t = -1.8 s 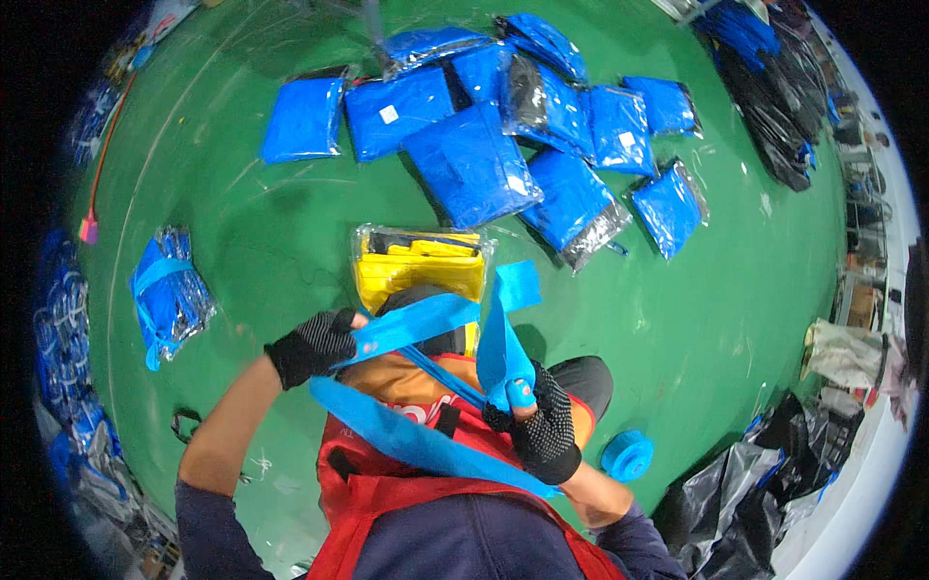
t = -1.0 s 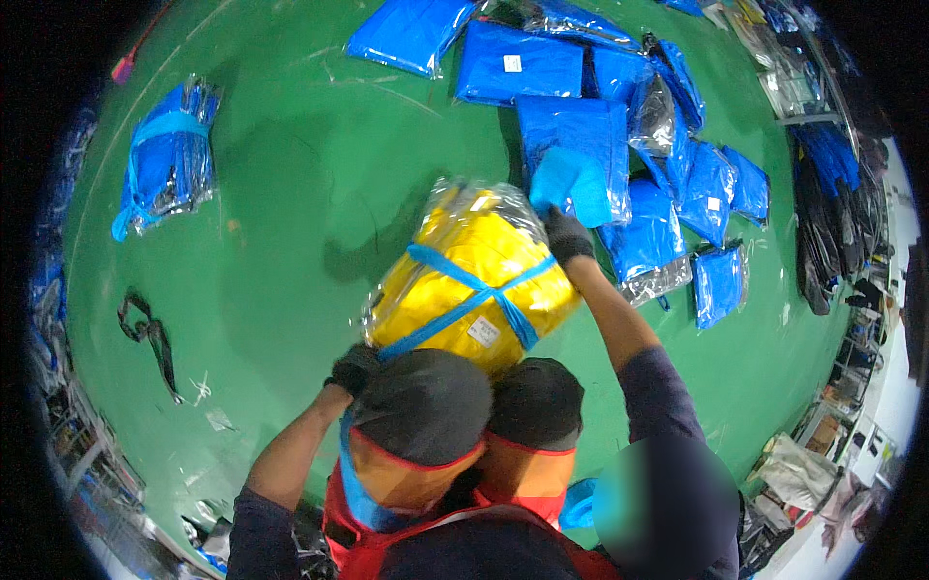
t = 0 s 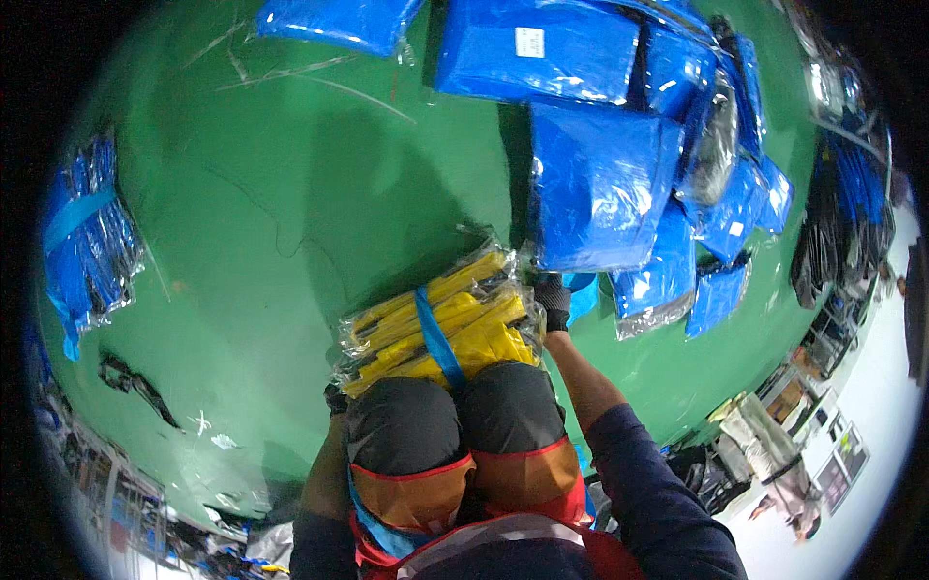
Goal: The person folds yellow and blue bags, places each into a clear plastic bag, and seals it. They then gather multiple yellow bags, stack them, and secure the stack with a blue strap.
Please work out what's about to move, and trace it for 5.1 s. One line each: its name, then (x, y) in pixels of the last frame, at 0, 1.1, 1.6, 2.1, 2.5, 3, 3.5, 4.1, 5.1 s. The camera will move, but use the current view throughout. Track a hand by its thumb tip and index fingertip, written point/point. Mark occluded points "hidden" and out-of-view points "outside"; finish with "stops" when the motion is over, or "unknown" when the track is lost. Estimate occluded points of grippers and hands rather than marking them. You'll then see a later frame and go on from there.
stack of yellow bags in clear plastic: (438, 322) (425, 330) (455, 315) (450, 365) (463, 323) stops
blue fabric strap: (438, 336) (436, 345) (451, 338) (449, 363) (420, 330) (439, 333) (448, 357) (475, 382) (427, 475)
left hand: (363, 377)/(355, 369) (357, 332)/(363, 319) (321, 318)/(310, 318) (325, 412)/(341, 385) (292, 386)/(288, 381) (260, 386)/(271, 384) (405, 422)/(404, 381) (457, 350)/(451, 339) (269, 501)/(267, 502)
right hand: (527, 275)/(543, 259) (496, 316)/(504, 290) (562, 365)/(587, 316) (495, 429)/(519, 386) (489, 407)/(500, 391) (516, 405)/(520, 408) (476, 382)/(480, 371) (486, 325)/(475, 316) (500, 357)/(499, 342)

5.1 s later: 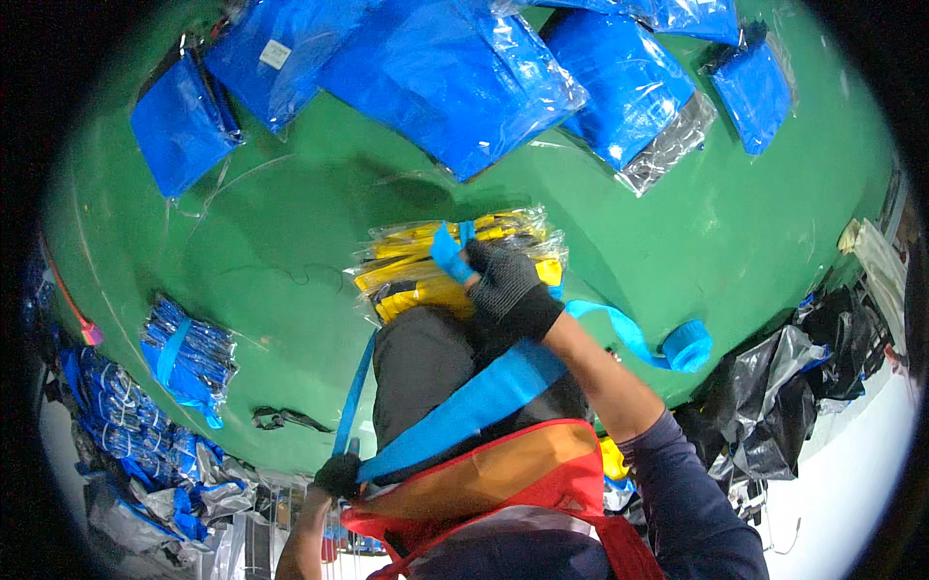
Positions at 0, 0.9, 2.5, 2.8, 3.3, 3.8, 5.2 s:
blue fabric strap: (472, 406) (463, 390) (413, 348) (410, 414) (399, 385) (437, 346) (452, 263)
left hand: (370, 459)/(375, 460) (382, 296)/(376, 308) (422, 365)/(423, 372) (356, 447)/(369, 426) (303, 433)/(309, 412) (388, 326)/(394, 323) (383, 280)/(386, 282)
right hand: (461, 283)/(463, 266) (489, 360)/(497, 345) (383, 308)/(380, 295) (399, 328)/(362, 296) (370, 327)/(381, 324) (395, 328)/(384, 328) (441, 322)/(463, 329)

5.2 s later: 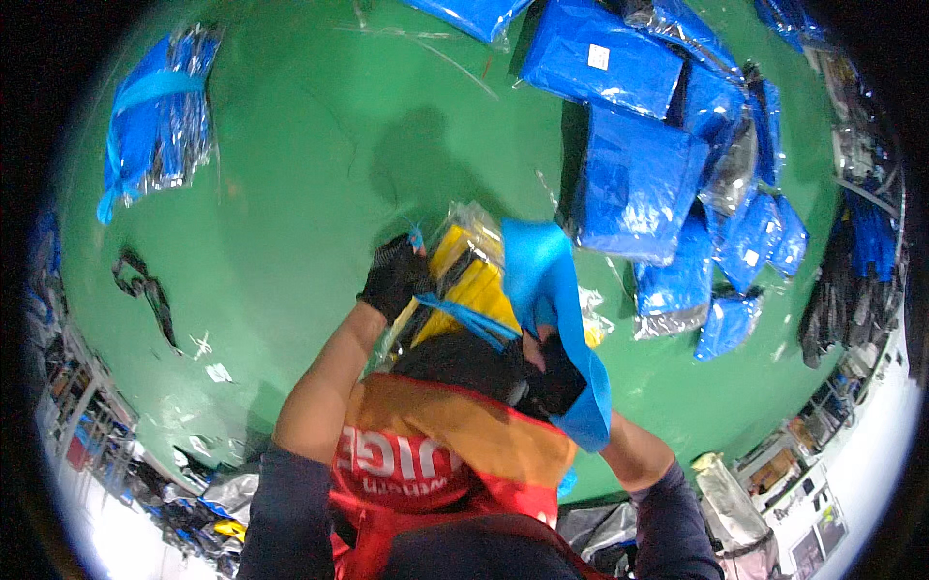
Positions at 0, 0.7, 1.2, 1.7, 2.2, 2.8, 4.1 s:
blue fabric strap: (534, 290) (460, 207) (470, 268) (424, 407) (458, 382) (468, 377) (457, 382)
left hand: (420, 253)/(417, 256) (423, 284)/(420, 280) (402, 266)/(392, 266) (307, 388)/(295, 386) (411, 328)/(409, 306) (429, 288)/(429, 274) (408, 298)/(406, 276)
right hand: (530, 325)/(526, 344) (380, 185)/(378, 164) (421, 274)/(412, 285) (426, 290)/(431, 299) (430, 284)/(427, 287) (439, 270)/(434, 249) (449, 318)/(441, 293)

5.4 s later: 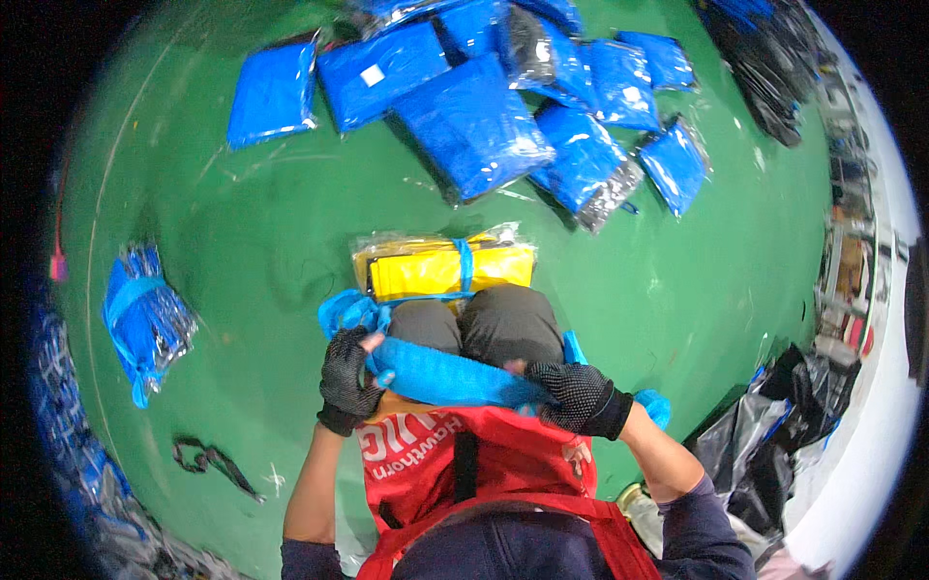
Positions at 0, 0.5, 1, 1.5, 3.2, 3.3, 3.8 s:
blue fabric strap: (450, 377) (454, 284) (454, 284) (377, 299) (376, 297) (376, 296) (377, 284)
small blue cutter: (630, 207) (630, 207) (612, 208) hidden (362, 392) stops
left hand: (379, 353)/(370, 324) (368, 395)/(372, 381) (366, 329)/(327, 298) (334, 373)/(348, 376) (346, 362)/(350, 361) (346, 363)/(348, 356) (347, 359)/(344, 354)
right hand: (522, 389)/(509, 344) (559, 306)/(568, 284) (610, 207)/(614, 204) (518, 342)/(489, 332) (362, 365)/(362, 379) (356, 368)/(360, 383) (353, 374)/(361, 379)

